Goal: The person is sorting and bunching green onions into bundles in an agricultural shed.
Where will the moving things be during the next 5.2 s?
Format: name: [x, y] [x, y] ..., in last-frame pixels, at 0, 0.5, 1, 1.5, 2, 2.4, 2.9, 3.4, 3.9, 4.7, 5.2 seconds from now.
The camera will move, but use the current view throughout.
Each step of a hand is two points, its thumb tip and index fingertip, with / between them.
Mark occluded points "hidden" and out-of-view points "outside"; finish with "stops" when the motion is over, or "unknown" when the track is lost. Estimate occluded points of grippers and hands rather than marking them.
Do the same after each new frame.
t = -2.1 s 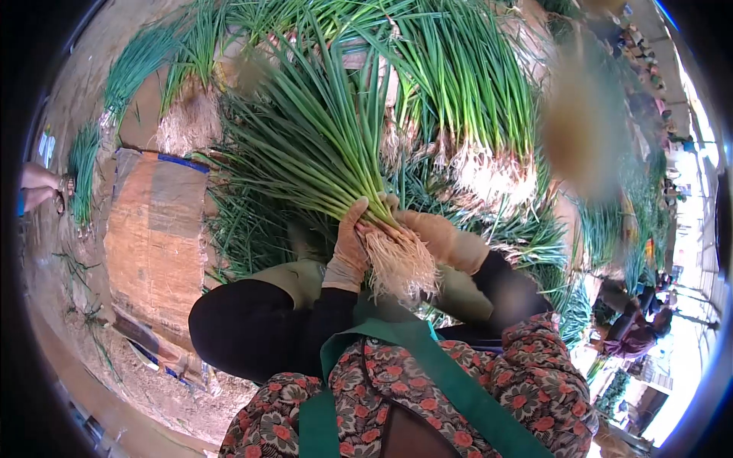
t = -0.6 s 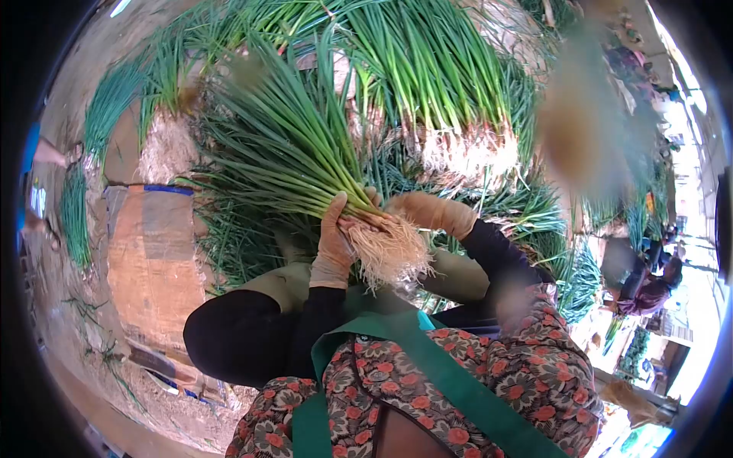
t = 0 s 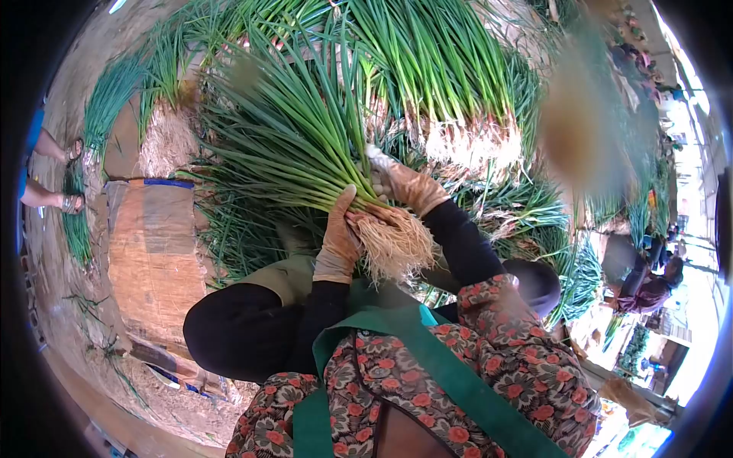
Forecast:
large bunch of green onions: [324, 167] [278, 176] [311, 164] [313, 156] [297, 173] [309, 164] [312, 163] [312, 159] [303, 155] [306, 151] [296, 157]
left hand: [348, 189]/[369, 185] [305, 199]/[339, 183] [333, 190]/[363, 181] [337, 190]/[358, 188] [300, 201]/[332, 182] [324, 186]/[364, 170] [329, 186]/[362, 173] [336, 190]/[363, 180] [327, 189]/[353, 182] [333, 195]/[357, 185] [336, 187]/[349, 187]
right hand: [369, 156]/[363, 175] [389, 189]/[382, 185] [405, 180]/[398, 168] [377, 176]/[370, 166] [399, 174]/[392, 164] [400, 116]/[401, 113] [365, 123]/[373, 119] [375, 217]/[374, 198] [362, 158]/[353, 167] [367, 202]/[355, 168] [369, 245]/[361, 223]

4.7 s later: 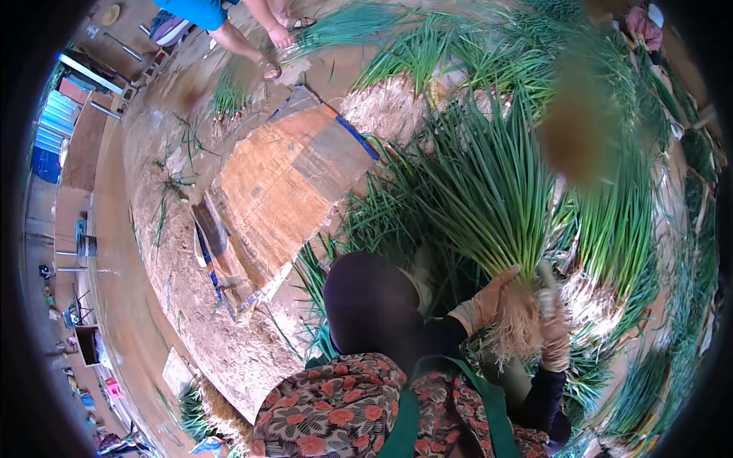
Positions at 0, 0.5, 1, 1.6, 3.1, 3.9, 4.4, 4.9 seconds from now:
large bunch of green onions: [504, 223] [500, 227] [516, 243] [601, 326] [265, 238] [311, 232] stops
bunch of green onions: hidden hidden hidden hidden hidden hidden [555, 270] [542, 279]
left hand: [516, 271]/[532, 278] [523, 269]/[529, 275] [496, 248]/[528, 244] [454, 342]/[538, 356] [285, 249]/[290, 248] [577, 288]/[580, 285] [541, 291]/[544, 295] [533, 311]/[535, 314]
right hand: [540, 295]/[544, 268] [519, 322]/[521, 304] [564, 383]/[560, 376] [551, 366]/[557, 344] [523, 325]/[531, 317] [579, 280]/[578, 276] [551, 311]/[549, 307] [494, 318]/[495, 319]

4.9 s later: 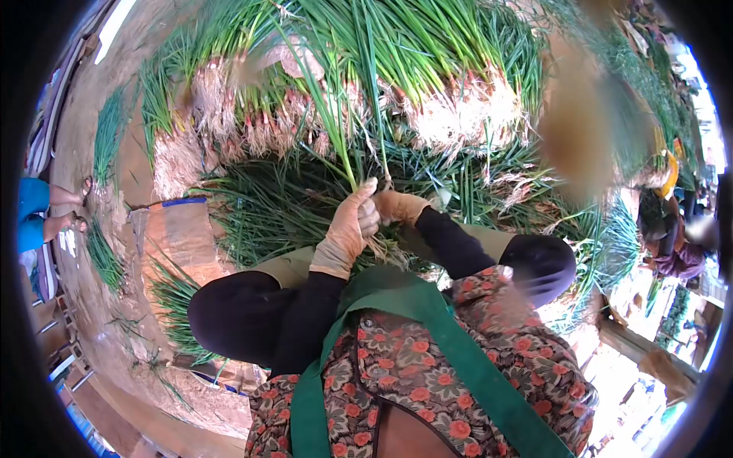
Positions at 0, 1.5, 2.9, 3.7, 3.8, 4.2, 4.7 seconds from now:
bunch of green onions: [344, 155] [302, 156] [313, 140] [338, 145] [339, 146] [337, 144] [305, 135]
left hand: [368, 188]/[379, 186] [330, 173]/[344, 168] [329, 164]/[349, 155] [360, 172]/[366, 171] [360, 175]/[368, 177] [351, 171]/[367, 179] [310, 161]/[336, 152]
right hand: [375, 213]/[380, 212] [374, 158]/[365, 154] [392, 104]/[397, 97] [353, 155]/[369, 154] [365, 139]/[366, 150] [360, 151]/[353, 165] [368, 175]/[363, 174]

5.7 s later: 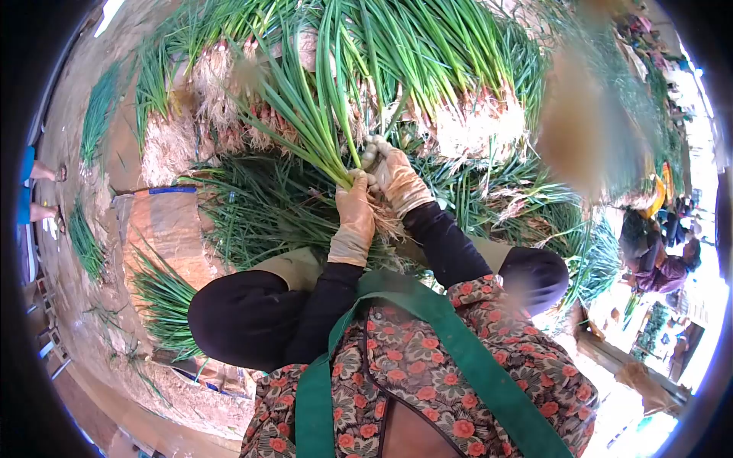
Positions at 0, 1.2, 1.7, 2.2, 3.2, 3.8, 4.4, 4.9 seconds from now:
bunch of green onions: [329, 147] [350, 140] [337, 134] [335, 146] [316, 150] [337, 142] [334, 142] [341, 139]
left hand: [363, 173]/[362, 173] [372, 171]/[382, 166] [362, 161]/[377, 151] [376, 173]/[374, 170] [345, 178]/[346, 174] [371, 170]/[373, 166] [367, 168]/[371, 163] [375, 166]/[383, 164]
right hand: [376, 136]/[370, 139] [387, 134]/[374, 143] [418, 129]/[420, 125] [398, 157]/[393, 157] [367, 130]/[367, 147] [377, 147]/[373, 150] [392, 161]/[390, 152] [523, 183]/[520, 175]

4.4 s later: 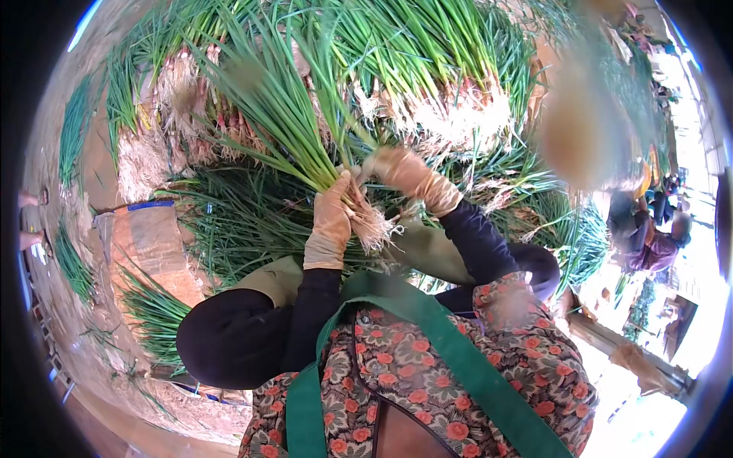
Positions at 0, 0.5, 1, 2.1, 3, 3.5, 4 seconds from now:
bunch of green onions: [307, 149] [314, 146] [293, 142] [302, 141] [309, 142] [282, 132] [299, 143]
left hand: [344, 175]/[348, 168] [352, 174]/[360, 170] [336, 173]/[334, 165] [346, 169]/[350, 162] [349, 175]/[355, 168] [324, 168]/[337, 155] [346, 170]/[352, 169]
right hand: [370, 166]/[368, 155] [510, 177]/[506, 168] [369, 191]/[372, 196] [383, 151]/[381, 140] [351, 163]/[351, 162] [342, 83]/[355, 80] [376, 195]/[367, 186]

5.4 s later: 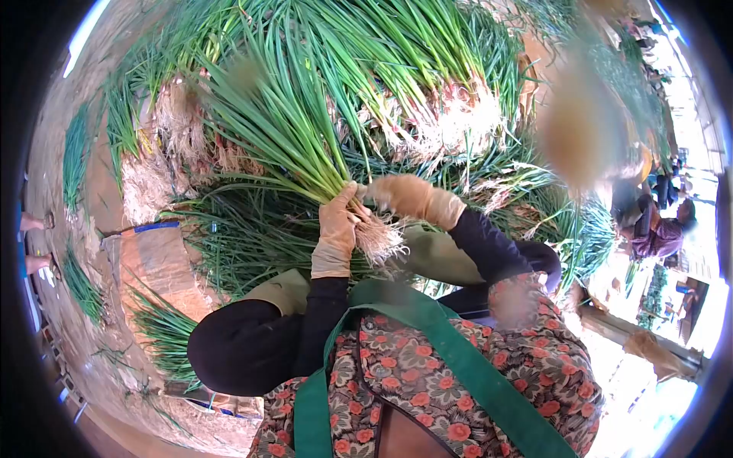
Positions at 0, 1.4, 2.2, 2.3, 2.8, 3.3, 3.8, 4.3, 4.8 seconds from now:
left hand: [352, 187]/[360, 190] [340, 184]/[349, 170] [348, 185]/[361, 187] [349, 184]/[359, 187] [325, 188]/[343, 170] [348, 187]/[354, 188] [329, 186]/[338, 180] [341, 184]/[349, 170] [348, 184]/[363, 169]
right hand: [373, 194]/[369, 183] [369, 159]/[368, 158] [385, 191]/[378, 195] [367, 175]/[362, 187] [391, 121]/[382, 124] [338, 161]/[344, 163] [374, 193]/[376, 180] [401, 119]/[401, 115] [455, 148]/[453, 137]

